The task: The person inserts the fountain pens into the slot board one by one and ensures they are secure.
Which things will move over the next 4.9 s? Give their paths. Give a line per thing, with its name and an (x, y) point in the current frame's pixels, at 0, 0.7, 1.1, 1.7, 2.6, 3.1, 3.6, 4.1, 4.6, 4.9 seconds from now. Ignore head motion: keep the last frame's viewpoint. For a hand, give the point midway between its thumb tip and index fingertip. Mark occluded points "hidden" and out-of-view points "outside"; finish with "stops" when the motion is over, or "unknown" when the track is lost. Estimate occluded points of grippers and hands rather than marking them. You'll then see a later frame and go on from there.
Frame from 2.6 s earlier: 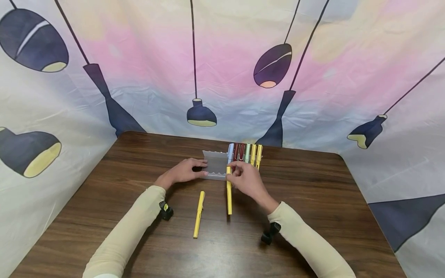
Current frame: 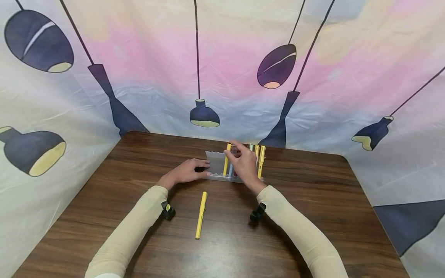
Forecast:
right hand: (221, 145) (220, 147) (220, 148) (221, 147) (224, 148) (224, 159) (219, 178) (213, 189) (204, 195) (199, 197)

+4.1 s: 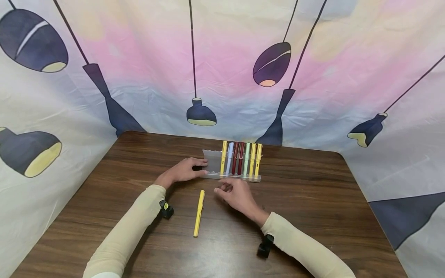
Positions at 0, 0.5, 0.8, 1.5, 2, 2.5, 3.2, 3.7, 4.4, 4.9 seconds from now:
yellow fountain pen: (199, 213) (199, 213) (199, 213) (199, 213) (199, 213) (200, 214) (208, 214) (221, 207) (223, 188) (223, 174)
right hand: (210, 187) (202, 193) (197, 195) (193, 194) (192, 196) (193, 196) (200, 195) (212, 189) (216, 169) (215, 157)

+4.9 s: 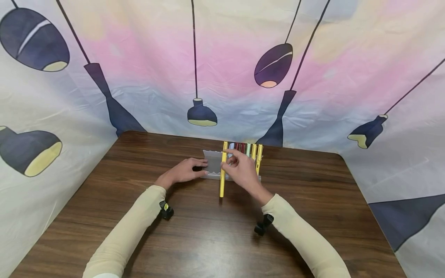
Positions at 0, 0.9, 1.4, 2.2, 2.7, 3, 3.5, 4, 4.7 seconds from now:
yellow fountain pen: (223, 175) (222, 163) (221, 157) stops
right hand: (216, 157) (216, 147) (215, 142) (212, 145) stops

